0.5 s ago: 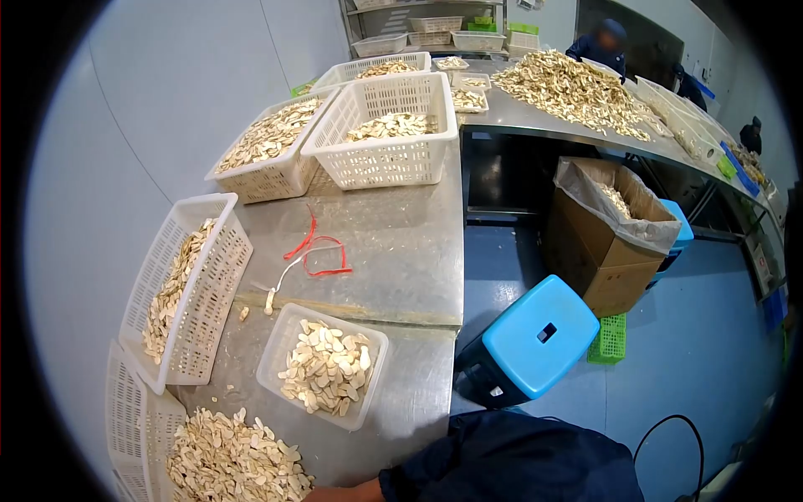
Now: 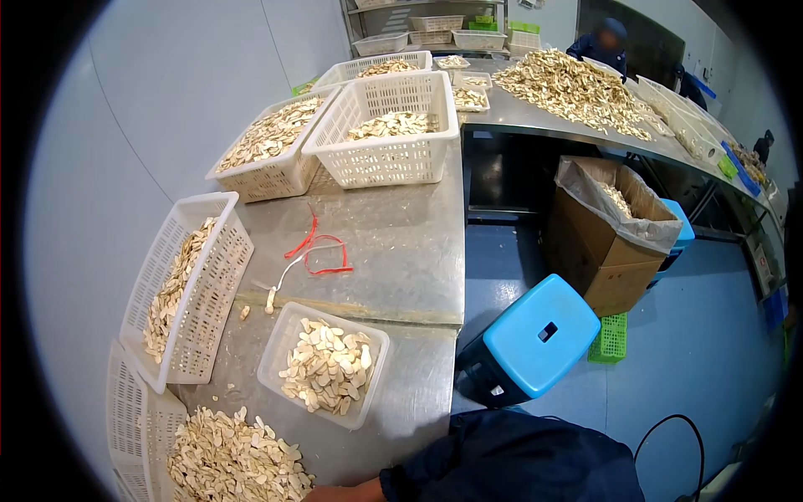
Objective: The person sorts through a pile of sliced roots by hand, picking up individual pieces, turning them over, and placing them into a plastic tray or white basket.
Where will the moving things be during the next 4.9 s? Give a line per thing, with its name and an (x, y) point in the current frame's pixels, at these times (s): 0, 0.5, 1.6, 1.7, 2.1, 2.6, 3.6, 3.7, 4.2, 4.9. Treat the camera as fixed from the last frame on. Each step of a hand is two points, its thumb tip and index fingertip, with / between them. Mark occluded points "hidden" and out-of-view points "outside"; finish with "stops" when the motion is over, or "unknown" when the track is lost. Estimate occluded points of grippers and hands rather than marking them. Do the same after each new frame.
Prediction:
handful of pale root slices: hidden hidden (295, 417) (291, 399) (279, 385) hidden hidden hidden hidden hidden

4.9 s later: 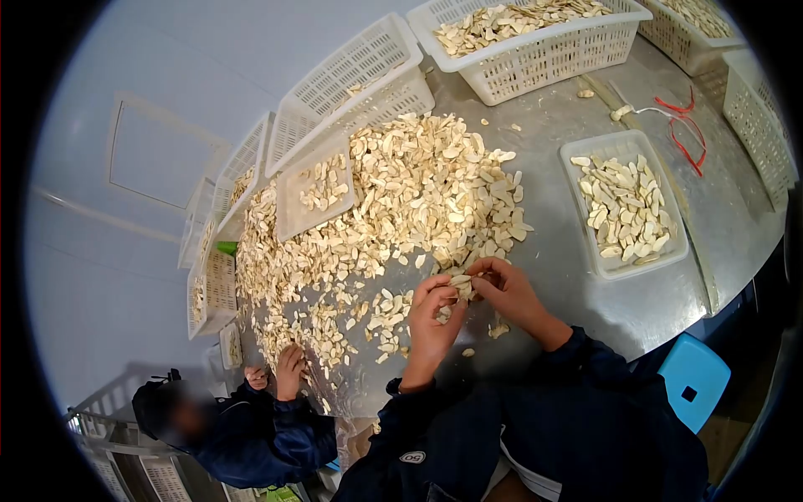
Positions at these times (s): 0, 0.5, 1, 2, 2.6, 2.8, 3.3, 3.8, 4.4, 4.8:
oval pale root slice: (462, 282) (462, 279) (465, 285) (465, 287) (464, 294) (459, 293) (457, 298) (456, 299) (457, 304) (460, 308)
left hand: (460, 303)/(457, 290) (466, 305)/(461, 300) (469, 307)/(463, 304) (472, 308)/(465, 295) (460, 301)/(456, 290) (456, 299)/(453, 287) (443, 292)/(455, 283) stops
right hand: (474, 284)/(472, 273) (474, 285)/(464, 273) (473, 289)/(466, 282) (471, 297)/(469, 289) (469, 293)/(461, 287) (467, 296)/(461, 291) (473, 282)/(467, 286) (465, 296)/(467, 306) stops

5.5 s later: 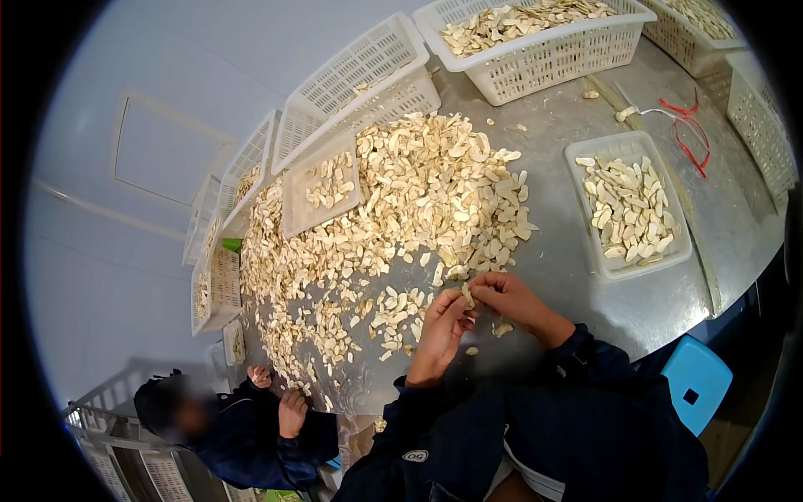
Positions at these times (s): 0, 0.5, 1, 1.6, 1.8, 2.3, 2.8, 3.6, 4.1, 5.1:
narrow pale root slice: (468, 296) (466, 294) (467, 295) (498, 290) (498, 288) hidden hidden hidden hidden hidden
left hand: (460, 297)/(465, 296) (463, 299)/(463, 293) (458, 298)/(461, 297) (444, 295)/(449, 288) (463, 300)/(469, 297) (493, 301)/(492, 299) (469, 298)/(474, 299) (467, 305)/(468, 302) (465, 302)/(467, 301) (434, 283)/(437, 283)
right hand: (474, 290)/(466, 294) (472, 291)/(466, 295) (470, 299)/(464, 294) (490, 262)/(473, 264) (500, 251)/(475, 254) (491, 260)/(467, 259) (473, 292)/(473, 284) (468, 303)/(472, 296) (465, 302)/(469, 289) (473, 291)/(475, 284)

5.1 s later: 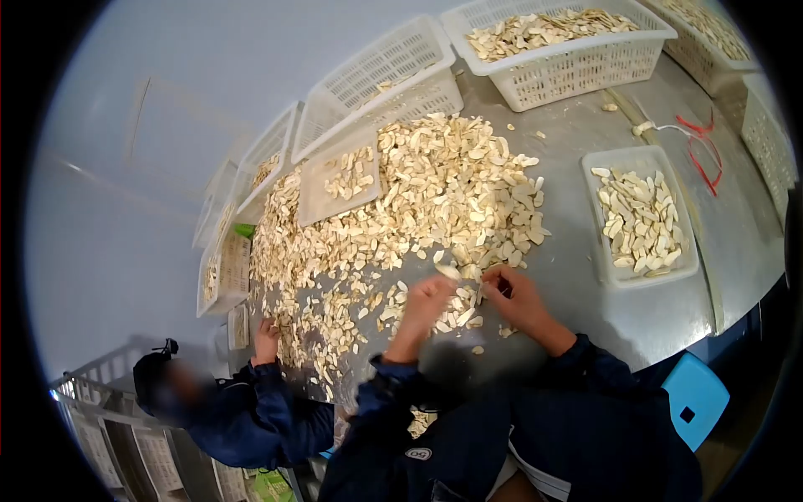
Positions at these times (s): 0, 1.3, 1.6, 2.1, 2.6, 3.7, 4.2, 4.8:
narrow pale root slice: hidden (528, 283) (526, 270) (525, 273) hidden hidden hidden (506, 285)
left hand: (446, 280)/(450, 279) (451, 281)/(445, 280) (439, 286)/(440, 278) (452, 275)/(455, 264) (452, 285)/(454, 272) (457, 265)/(452, 257) (467, 261)/(465, 264) (450, 257)/(450, 251)
right hand: (484, 289)/(487, 283) (532, 245)/(527, 246) (524, 252)/(515, 257) (522, 254)/(509, 260) (500, 270)/(494, 275) stops

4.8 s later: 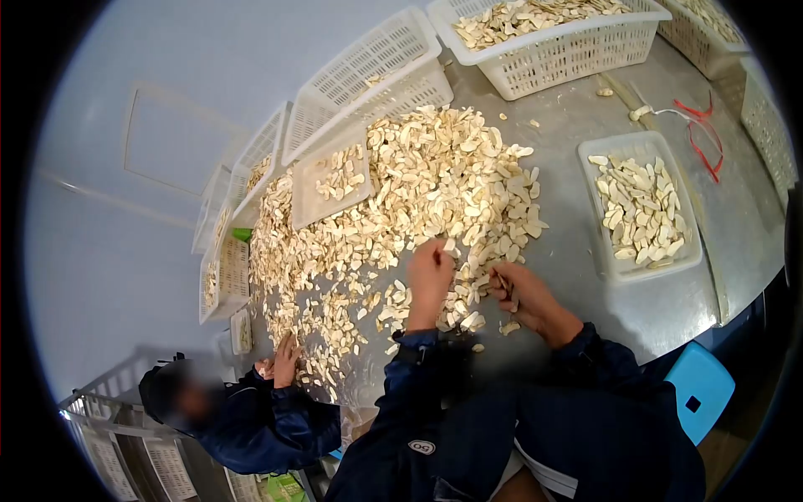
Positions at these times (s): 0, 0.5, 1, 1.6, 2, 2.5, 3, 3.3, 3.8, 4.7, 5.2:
narrow pale root slice: (503, 282) (520, 275) (516, 277) (511, 279) (510, 281) (515, 280) (515, 278) hidden hidden hidden (504, 273)
left hand: (445, 254)/(445, 248) (478, 251)/(473, 239) (456, 266)/(454, 261) (439, 278)/(435, 267) (462, 277)/(463, 269) (424, 274)/(431, 285) (313, 484)/(364, 479) (322, 481)/(369, 476) (274, 483)/(321, 490) (256, 469)/(298, 474) (434, 306)/(432, 302)
right hand: (498, 266)/(492, 274) (511, 256)/(503, 257) (501, 268)/(493, 269) (503, 262)/(496, 269) (501, 265)/(493, 271) (506, 259)/(495, 264) (508, 256)/(498, 262) (493, 268)/(489, 274) (468, 303)/(467, 289) (456, 294)/(459, 287) (498, 253)/(493, 265)

